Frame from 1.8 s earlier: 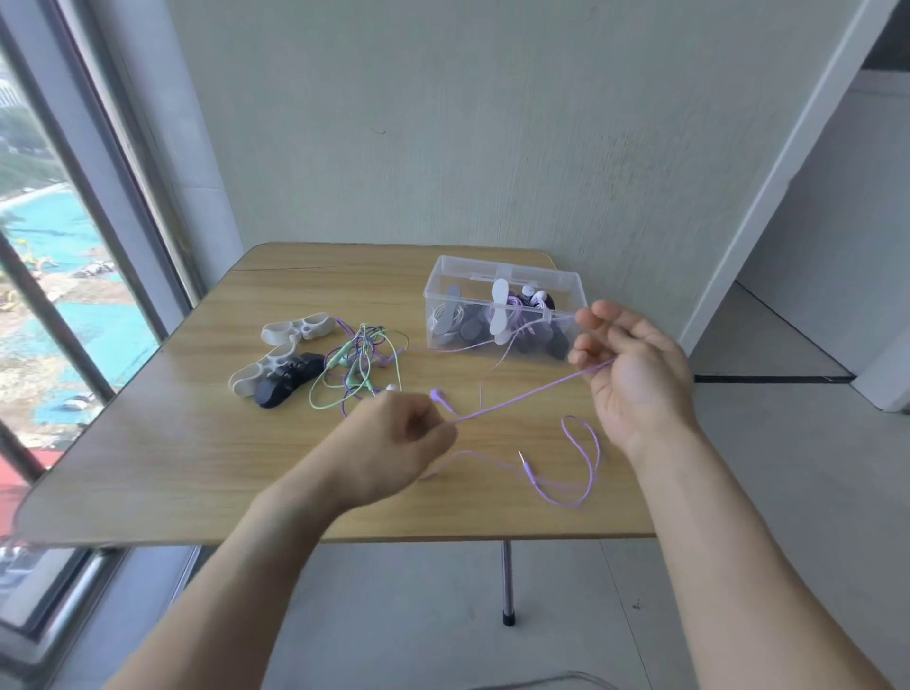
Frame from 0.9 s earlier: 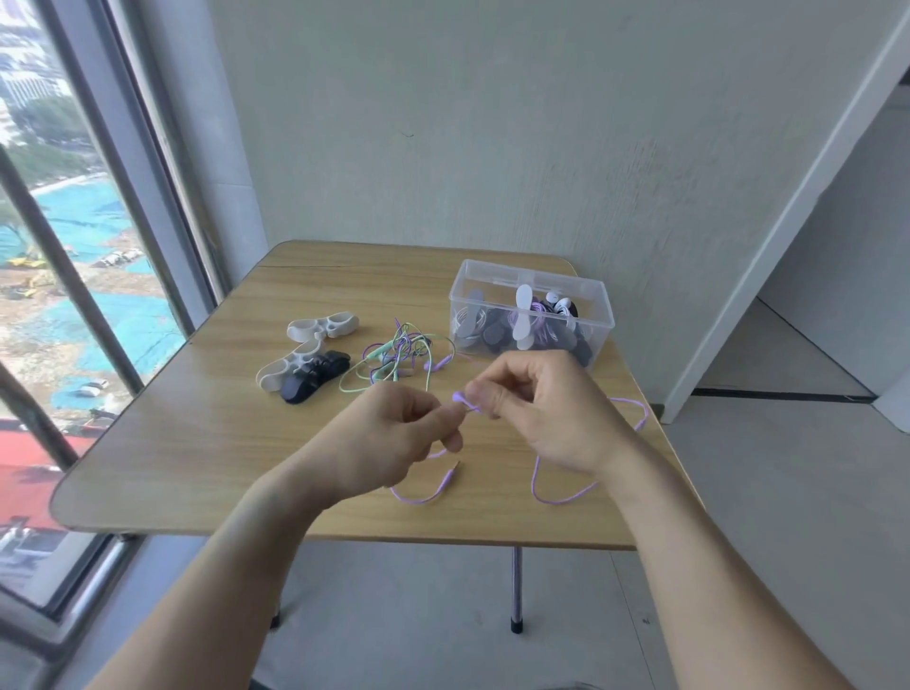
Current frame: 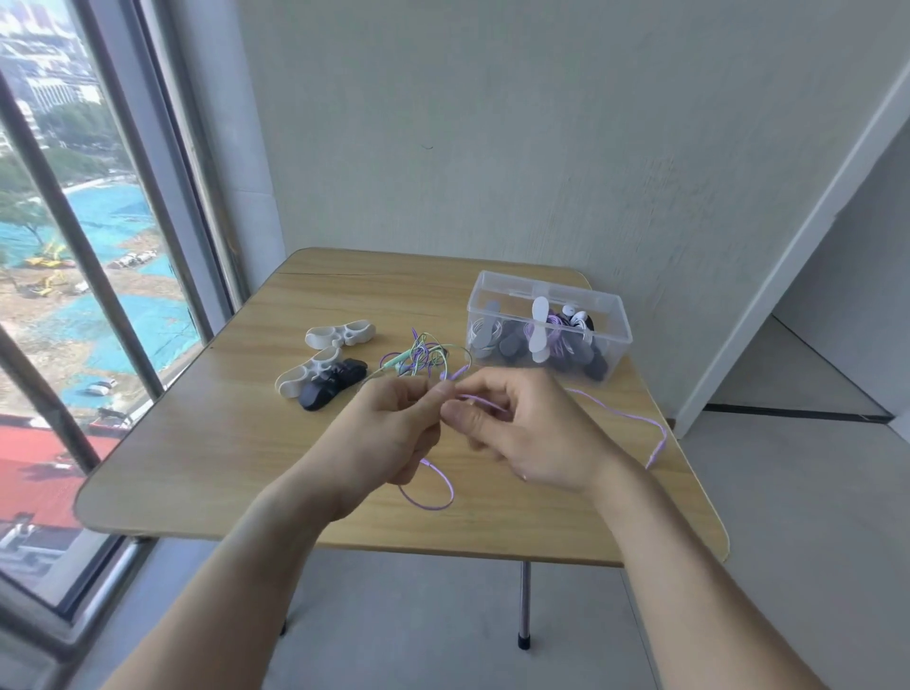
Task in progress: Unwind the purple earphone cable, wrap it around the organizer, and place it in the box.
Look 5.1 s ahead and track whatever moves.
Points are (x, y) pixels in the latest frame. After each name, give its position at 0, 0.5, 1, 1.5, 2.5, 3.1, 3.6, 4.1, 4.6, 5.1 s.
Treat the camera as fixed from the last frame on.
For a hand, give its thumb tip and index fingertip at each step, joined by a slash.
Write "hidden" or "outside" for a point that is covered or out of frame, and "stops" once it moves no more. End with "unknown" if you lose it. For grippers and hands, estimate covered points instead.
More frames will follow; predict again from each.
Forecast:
light purple earphones: (462, 401) (563, 420) (445, 461) (518, 380) (433, 408) (440, 393) (457, 399) (459, 404) (467, 421) (384, 360)
left hand: (451, 382)/(442, 426) (439, 388)/(442, 408) (402, 336)/(420, 336) (465, 413)/(486, 432) (425, 371)/(447, 377) (385, 347)/(373, 371) (438, 413)/(465, 430) (386, 340)/(403, 352) (453, 406)/(459, 446) (352, 334)/(390, 326)
right hand: (442, 406)/(441, 402) (613, 339)/(601, 359) (466, 523)/(479, 528) (548, 333)/(546, 361) (426, 446)/(429, 466) (460, 392)/(471, 423) (471, 384)/(466, 404) (488, 390)/(480, 416) (442, 430)/(457, 442) (497, 418)/(512, 447)

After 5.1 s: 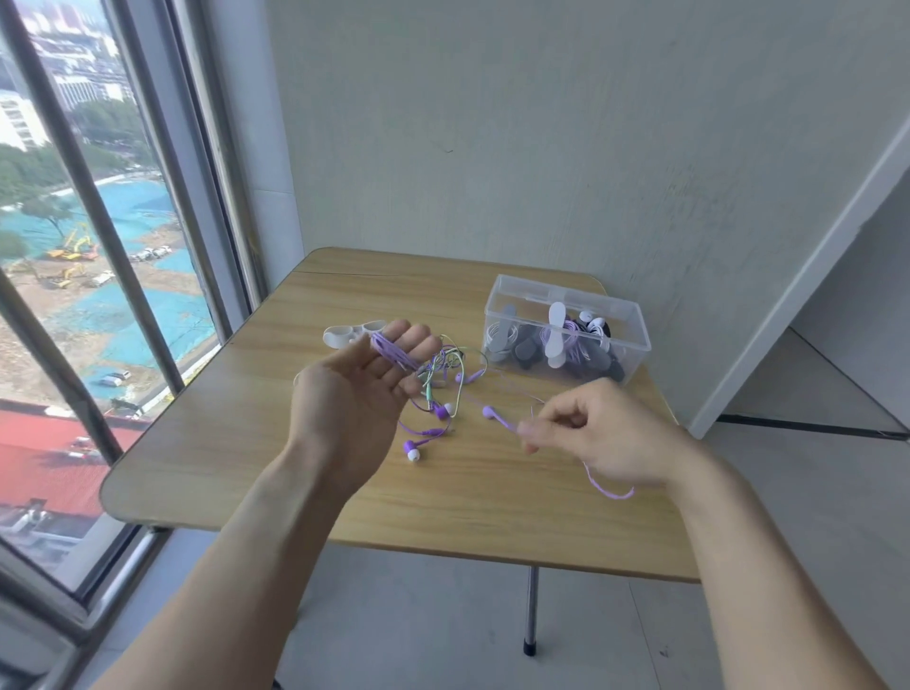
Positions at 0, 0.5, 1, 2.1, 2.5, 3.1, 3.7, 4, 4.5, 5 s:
light purple earphones: (405, 361) (500, 407) (406, 360) (458, 421) (424, 369) (497, 426) (424, 348) (473, 425) (450, 371) (466, 382)
left hand: (374, 335)/(412, 328) (473, 385)/(442, 453) (364, 345)/(359, 348) (441, 394)/(425, 406) (394, 341)/(447, 343) (492, 397)/(474, 466) (430, 353)/(451, 353) (483, 394)/(474, 450) (418, 338)/(410, 373) (473, 384)/(460, 421)
right hand: (516, 423)/(530, 452) (540, 385)/(537, 415) (534, 414)/(560, 441) (481, 415)/(472, 377) (457, 423)/(452, 452) (504, 406)/(519, 417) (436, 441)/(447, 465) (487, 407)/(511, 413) (488, 389)/(496, 421) (475, 409)/(471, 437)

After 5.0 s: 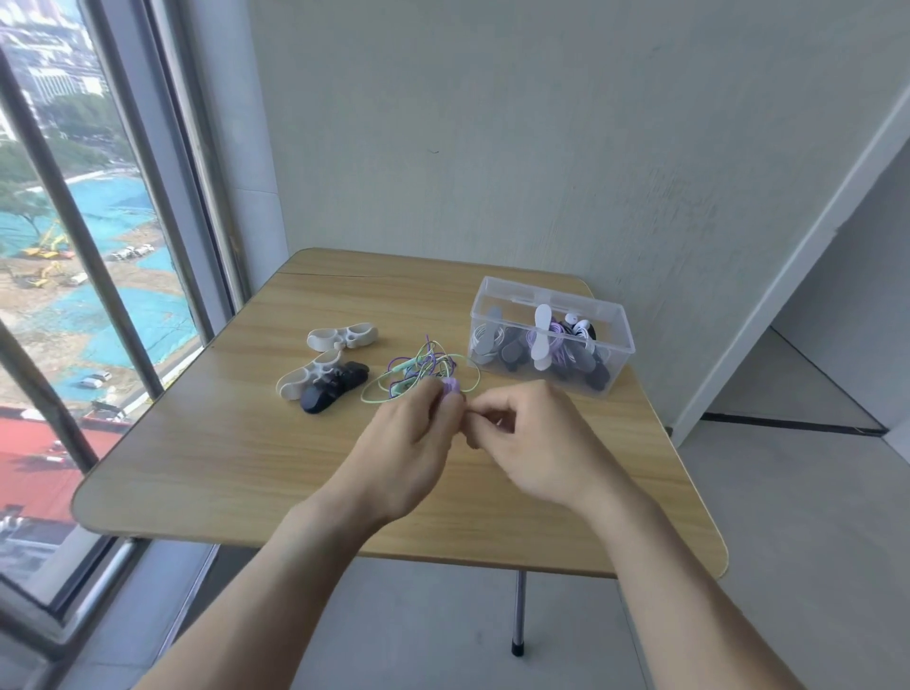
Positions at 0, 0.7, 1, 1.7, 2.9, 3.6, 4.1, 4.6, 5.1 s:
light purple earphones: (451, 387) (420, 413) (423, 420) (464, 390) (458, 376) (455, 386) (462, 404) (446, 409) (483, 392)
black cable organizer: (333, 386) (333, 386) (333, 386) (341, 378) (383, 363) (408, 397) (413, 390) (429, 392) (446, 397)
left hand: (457, 388)/(445, 426) (417, 385)/(399, 418) (405, 409)/(414, 420) (343, 392)/(323, 369) (395, 364)/(404, 383) (448, 396)/(439, 403) (441, 407)/(429, 395) (481, 392)/(474, 368) (497, 395)/(483, 383)
right hand: (460, 414)/(456, 442) (425, 396)/(413, 387) (415, 417)/(398, 408) (485, 373)/(476, 359) (474, 365)/(455, 361) (471, 367)/(450, 363) (464, 386)/(450, 394) (453, 422)/(445, 423) (461, 403)/(455, 404)

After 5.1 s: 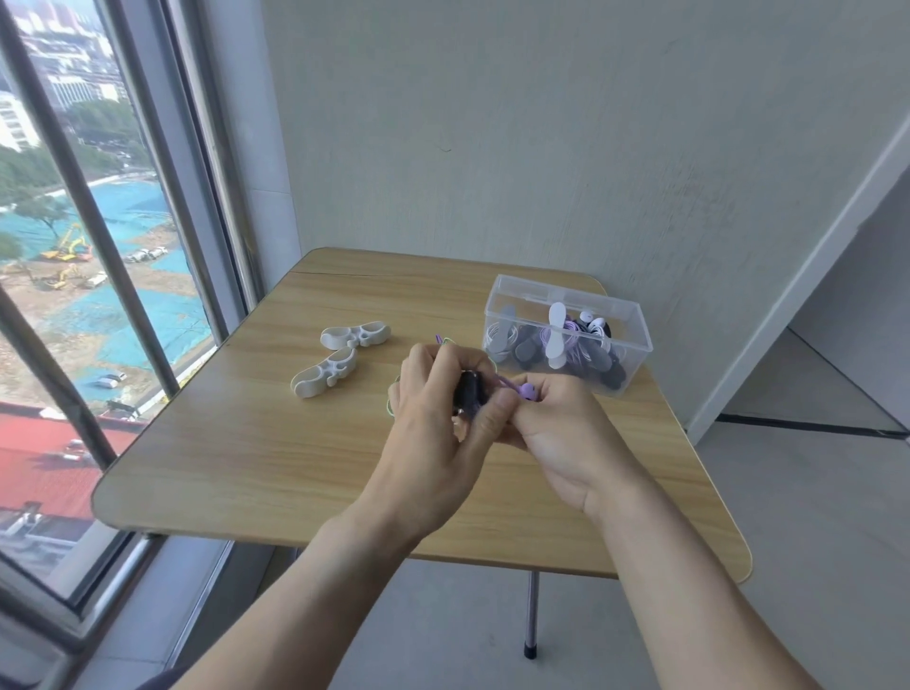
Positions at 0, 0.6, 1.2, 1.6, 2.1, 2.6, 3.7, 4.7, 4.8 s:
light purple earphones: (500, 390) (488, 381) (475, 390) (468, 396) (475, 418) (456, 412) (452, 411) (426, 442) (422, 452)
black cable organizer: (468, 393) (481, 372) (458, 392) (450, 393) (451, 421) (433, 419) (455, 412) (426, 439) (424, 451)
left hand: (516, 392)/(501, 380) (464, 381)/(472, 361) (446, 383)/(464, 383) (436, 373)/(454, 391) (448, 400)/(456, 428) (438, 399)/(430, 423) (431, 376)/(438, 415) (417, 411)/(425, 436) (418, 421)/(416, 446)
right hand: (477, 401)/(471, 402) (484, 395)/(487, 389) (482, 395)/(480, 401) (483, 397)/(476, 392) (464, 434)/(477, 423) (461, 418)/(458, 395) (463, 374)/(454, 399) (446, 414)/(433, 382) (443, 427)/(421, 419)

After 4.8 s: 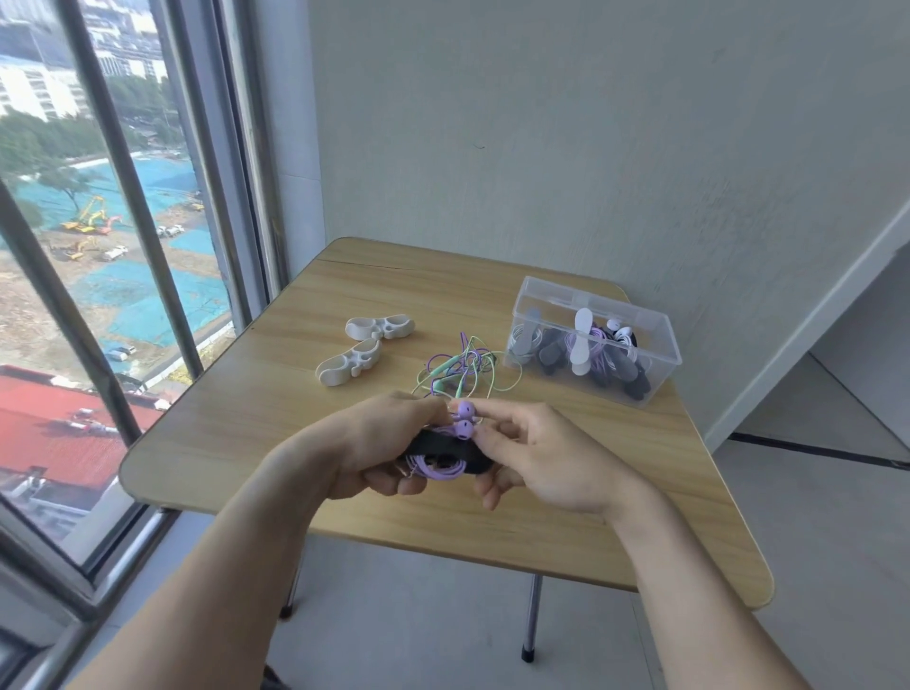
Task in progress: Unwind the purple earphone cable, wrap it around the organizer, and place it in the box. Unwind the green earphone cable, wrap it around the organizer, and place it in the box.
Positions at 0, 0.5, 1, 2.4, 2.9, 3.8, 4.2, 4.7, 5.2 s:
light purple earphones: (445, 450) (435, 413) (524, 314) stops
black cable organizer: (448, 448) (449, 406) (510, 305) (537, 313) stops
green earphones: (464, 371) (464, 371) (464, 371) (463, 399) (479, 369) (577, 399) (559, 386) (475, 428) (486, 370)
dark purple earphones with white tips: (461, 366) (461, 366) (461, 366) (443, 431) (451, 413) (458, 416) (446, 410) (455, 420) (465, 418)
left hand: (444, 418)/(442, 443) (440, 352)/(424, 391) (407, 321)/(409, 326) (468, 375)/(468, 361) (382, 336)/(373, 320) (456, 376)/(429, 389) (401, 364)/(408, 311) (427, 361)/(427, 377) (433, 352)/(430, 371)
right hand: (469, 426)/(447, 416) (471, 384)/(454, 399) (544, 302)/(530, 305) (490, 379)/(485, 353) (607, 325)/(598, 316) (596, 372)/(608, 393) (733, 332)/(719, 349) (502, 395)/(512, 370) (534, 350)/(533, 376)

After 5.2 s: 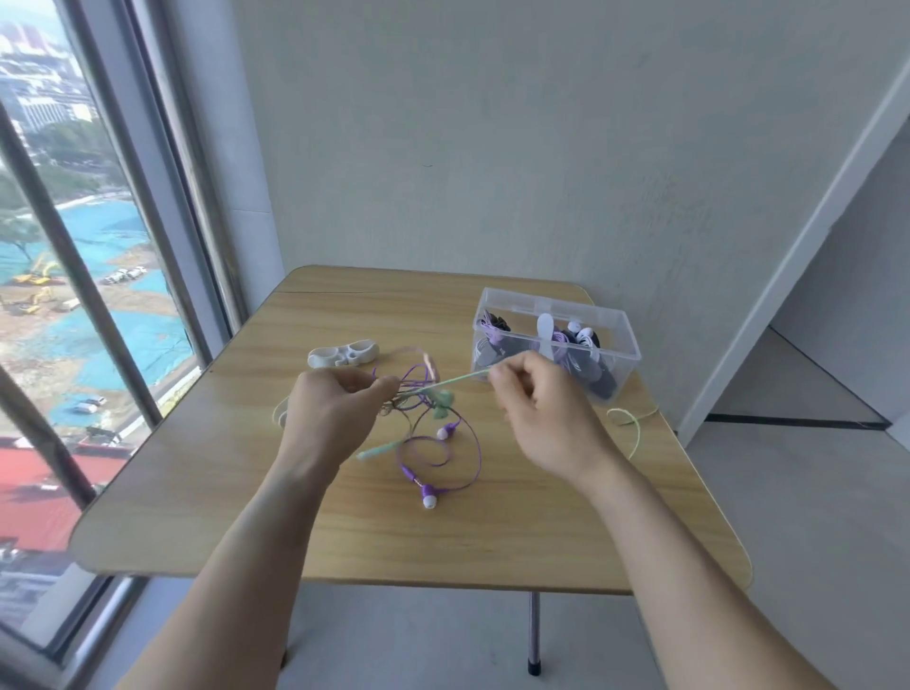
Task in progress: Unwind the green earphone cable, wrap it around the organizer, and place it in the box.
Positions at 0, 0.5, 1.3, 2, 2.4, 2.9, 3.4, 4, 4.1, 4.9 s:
green earphones: (448, 388) (499, 354) (498, 425) (493, 416) (514, 381) (546, 402) (577, 444) (592, 396) (591, 396) (545, 396)
dark purple earphones with white tips: (431, 441) (434, 455) (434, 481) (450, 454) (448, 456) (463, 477) (447, 470) (434, 448) (428, 442) (459, 453)
left hand: (394, 377)/(393, 396) (414, 363)/(380, 322) (473, 424)/(468, 437) (469, 419)/(467, 412) (445, 422)/(451, 424) (478, 447)/(460, 429) (464, 434)/(459, 442) (417, 378)/(425, 404) (402, 370)/(412, 395) (500, 388)/(493, 396)
right hand: (493, 364)/(495, 390) (530, 333)/(517, 350) (456, 443)/(463, 424) (496, 365)/(494, 384) (578, 335)/(557, 353) (559, 311)/(549, 331) (533, 435)/(551, 442) (579, 383)/(573, 394) (581, 375)/(572, 391) (492, 381)/(496, 374)

